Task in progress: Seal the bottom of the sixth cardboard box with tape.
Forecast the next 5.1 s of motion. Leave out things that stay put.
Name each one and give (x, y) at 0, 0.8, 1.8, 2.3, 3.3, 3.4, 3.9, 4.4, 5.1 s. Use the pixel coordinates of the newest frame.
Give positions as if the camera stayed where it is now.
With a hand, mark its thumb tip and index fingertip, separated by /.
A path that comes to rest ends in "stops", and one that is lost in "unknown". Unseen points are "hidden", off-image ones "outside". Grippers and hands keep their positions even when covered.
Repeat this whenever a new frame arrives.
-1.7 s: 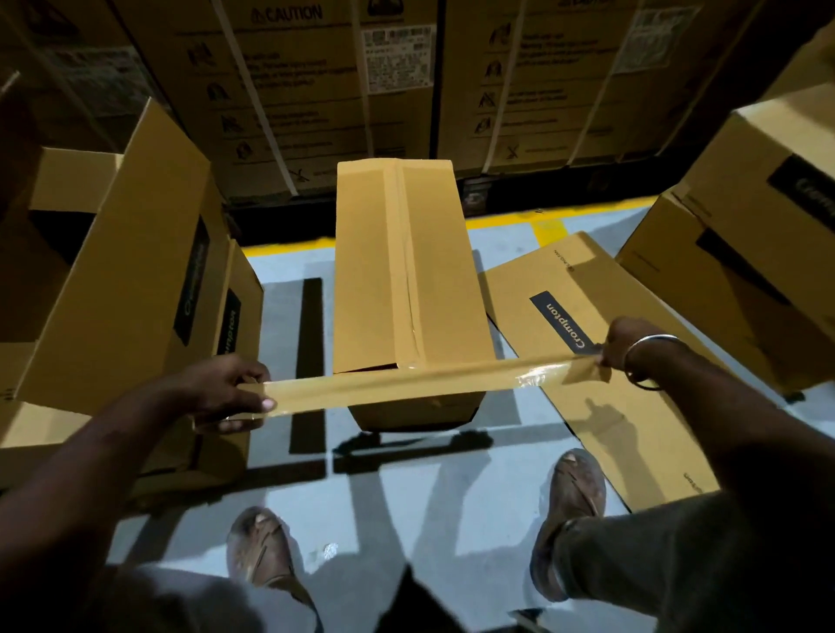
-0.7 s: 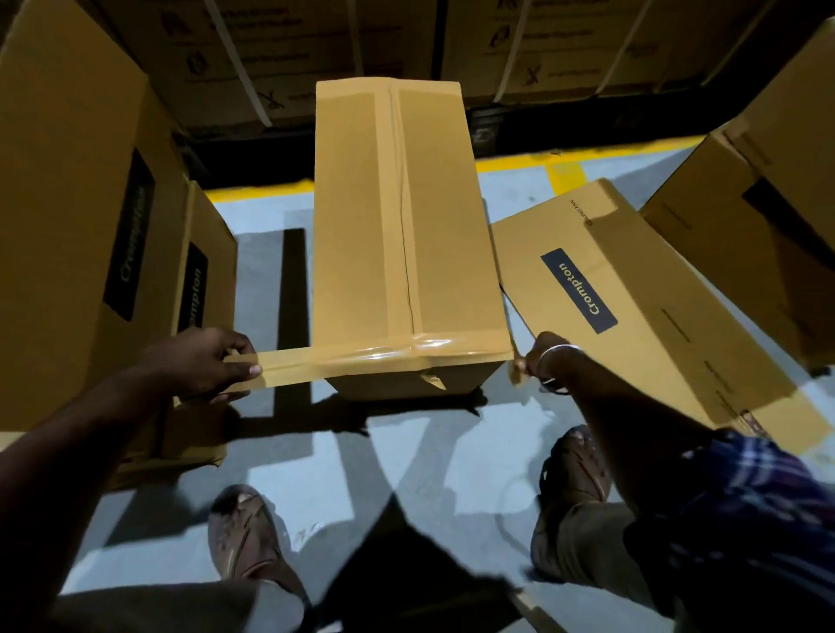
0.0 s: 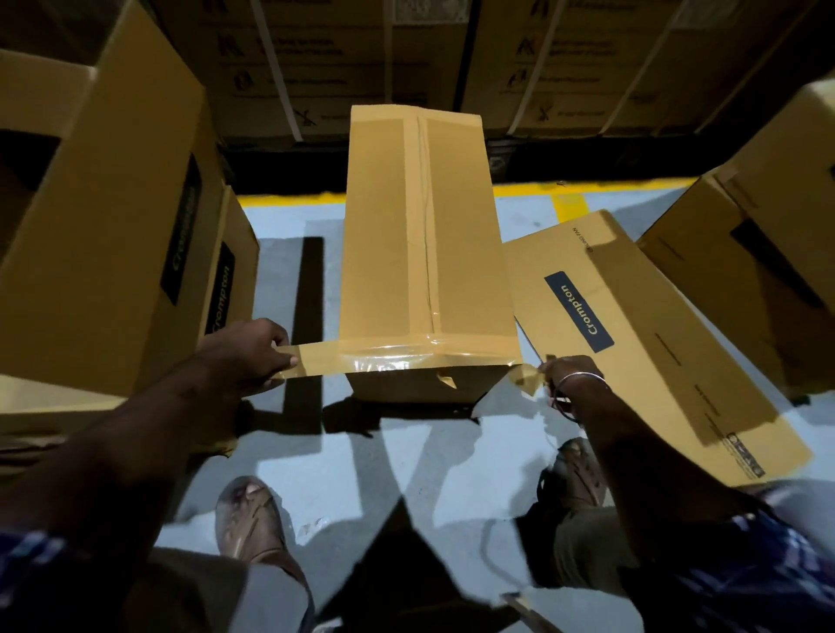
roll of brown packing tape: (258, 368) (257, 366) (250, 377) (265, 323) (320, 304) stops
small blade with tape-wrapped handle: hidden (565, 283) (331, 370) (433, 270) (455, 279) stops
left hand: (297, 359)/(288, 359) (295, 360)/(285, 361) (287, 357)/(276, 361) (316, 300)/(278, 304) (364, 307)/(317, 293) stops
right hand: (540, 371)/(541, 375) (550, 317)/(542, 296) (328, 411)/(329, 406) (431, 297)/(445, 269) (347, 369)/(343, 364) (353, 367)/(351, 365) (367, 367)/(368, 351) (398, 377)/(394, 351) (450, 377)/(441, 349)

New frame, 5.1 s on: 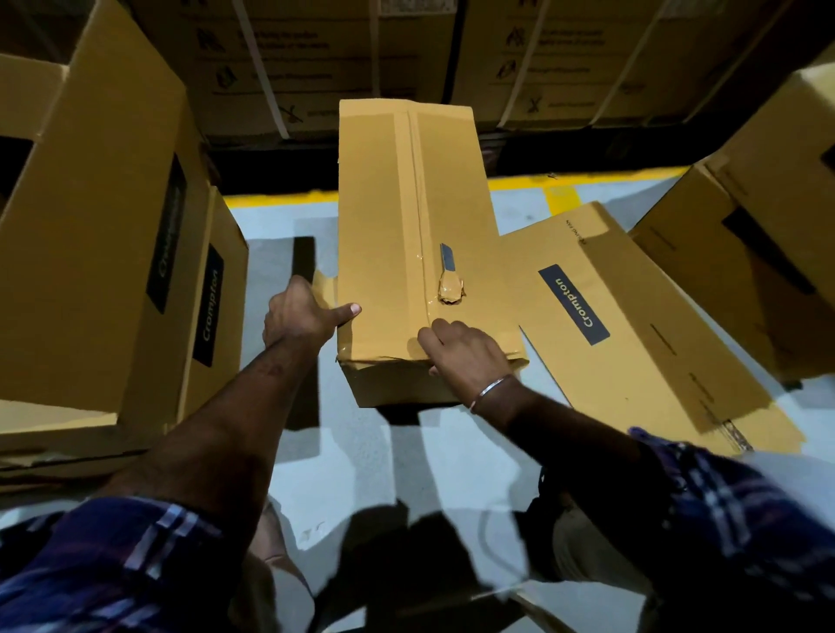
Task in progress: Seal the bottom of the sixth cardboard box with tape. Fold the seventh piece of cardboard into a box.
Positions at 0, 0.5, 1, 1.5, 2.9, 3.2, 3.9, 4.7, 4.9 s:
roll of brown packing tape: (314, 305) (315, 308) (315, 314) (317, 318) (9, 526) hidden hidden outside outside
small blade with tape-wrapped handle: (450, 277) (450, 277) (450, 277) (450, 277) (298, 247) outside outside outside outside
left hand: (361, 306)/(311, 299) (360, 308)/(309, 301) (361, 306)/(312, 301) (358, 308)/(314, 306) (128, 370)/(126, 358) unknown
right hand: (449, 377)/(438, 348) (459, 375)/(486, 349) (522, 332)/(524, 340) (533, 321)/(503, 346) (293, 275)/(305, 243) outside outside outside outside

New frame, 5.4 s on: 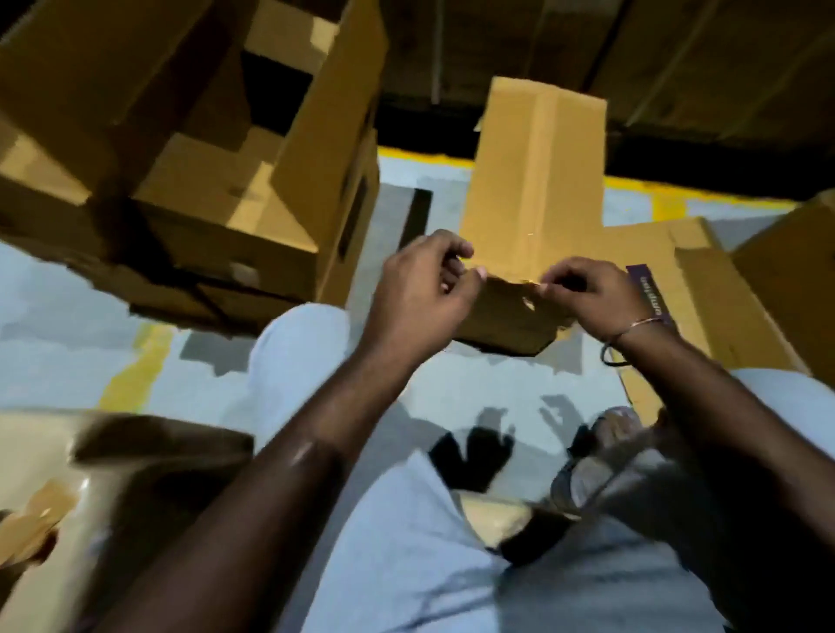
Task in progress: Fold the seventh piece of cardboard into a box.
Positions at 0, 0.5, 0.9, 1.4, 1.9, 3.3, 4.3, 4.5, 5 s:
brown Crompton cardboard box: (535, 209) (510, 217) (578, 211) (534, 270) (530, 246) (520, 270) (522, 283) (516, 299) (519, 317)
left hand: (482, 265)/(473, 251) (498, 250)/(452, 252) (509, 269)/(523, 286) (466, 321)/(473, 342) (455, 318)/(466, 345) (451, 304)/(452, 241) (485, 339)/(490, 322) (475, 343)/(481, 337) (493, 352)/(493, 337)
right hand: (538, 286)/(545, 287) (574, 272)/(595, 283) (575, 214)/(600, 175) (689, 212)/(706, 212) (671, 211)/(655, 237) (533, 357)/(551, 334) (557, 171)/(569, 131) (572, 170)/(567, 156) (543, 284)/(538, 257)

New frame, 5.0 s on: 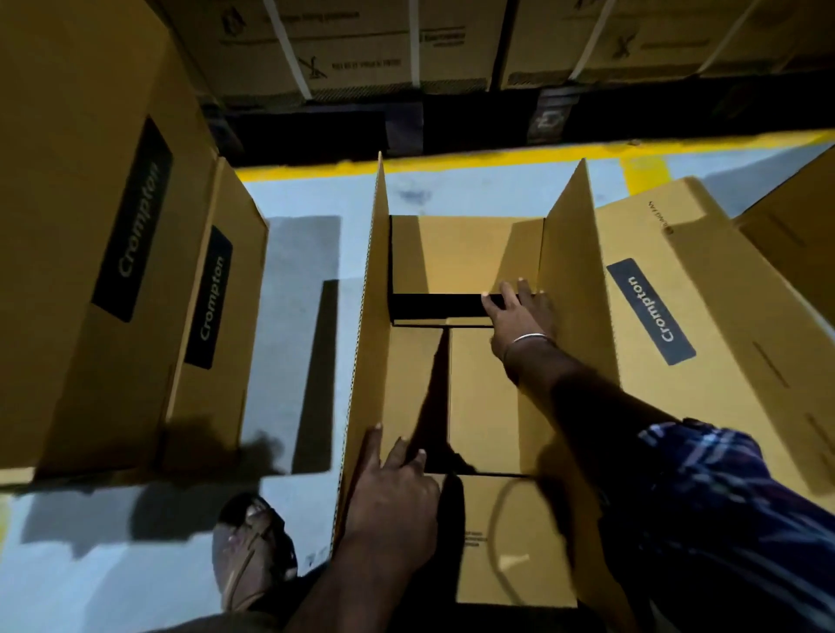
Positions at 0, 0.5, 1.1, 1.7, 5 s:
brown Crompton cardboard box: (476, 398) (481, 429) (457, 410) (459, 412) hidden
left hand: (436, 508)/(437, 464) (368, 403)/(289, 343) (449, 462)/(422, 411) (427, 494)/(374, 458) unknown
right hand: (503, 337)/(490, 296) (626, 307)/(652, 285) (472, 449)/(478, 401) (498, 474)/(552, 440) unknown

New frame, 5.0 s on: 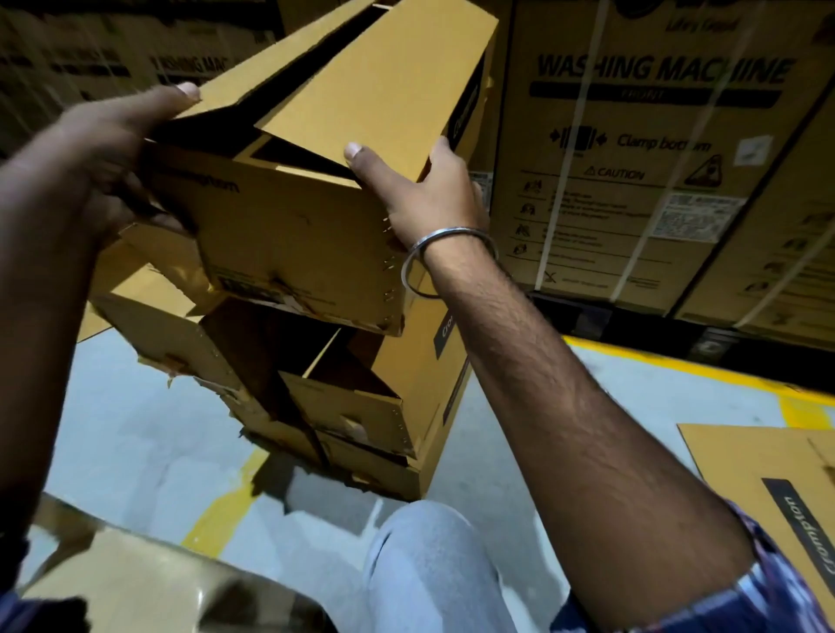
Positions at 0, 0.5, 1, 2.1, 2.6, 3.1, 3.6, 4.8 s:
brown Crompton cardboard box: (333, 170) (361, 192) (379, 248) (692, 324) stops
brown Crompton cardboard carton: (776, 502) (776, 502) (776, 502) (776, 502) (776, 502) outside outside (777, 523)
right hand: (347, 142)/(446, 137) (371, 195)/(451, 178) (365, 286)/(432, 266) outside outside outside outside outside/(819, 474)

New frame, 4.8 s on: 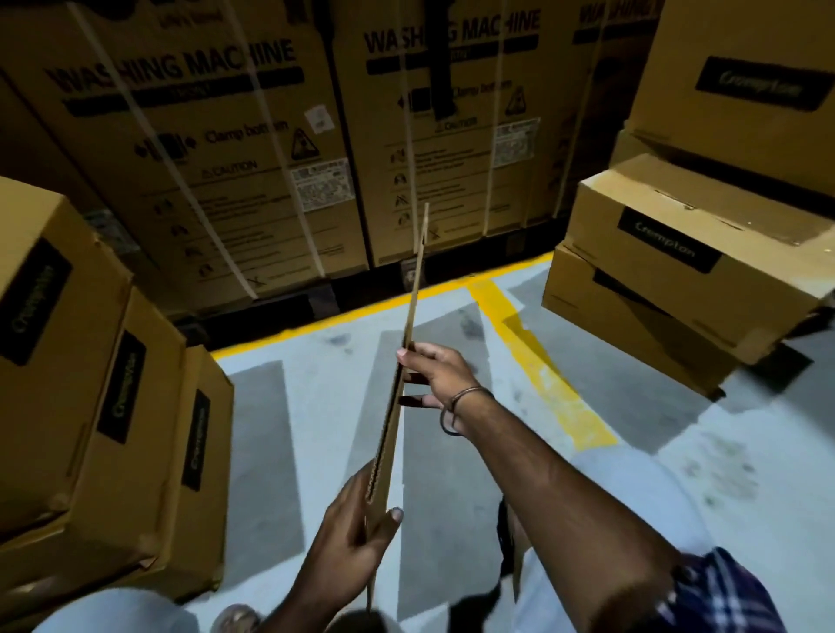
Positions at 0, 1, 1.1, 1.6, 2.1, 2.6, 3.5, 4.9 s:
brown Crompton cardboard carton: (395, 405) (394, 396) (395, 398) (403, 395) (381, 386) (358, 408) (336, 412) (347, 422)
left hand: (401, 505)/(386, 459) (395, 352)/(393, 351) (395, 352)/(394, 349) (373, 361)/(368, 343) (251, 449)/(241, 469) (275, 438)/(257, 435) (238, 483)/(215, 411) (311, 522)/(326, 466)
right hand: (396, 355)/(394, 355) (388, 410)/(387, 394) (391, 411)/(388, 392) (424, 405)/(424, 385) (466, 350)/(472, 349) (420, 366)/(424, 370) (367, 489)/(372, 461) (346, 367)/(338, 337)

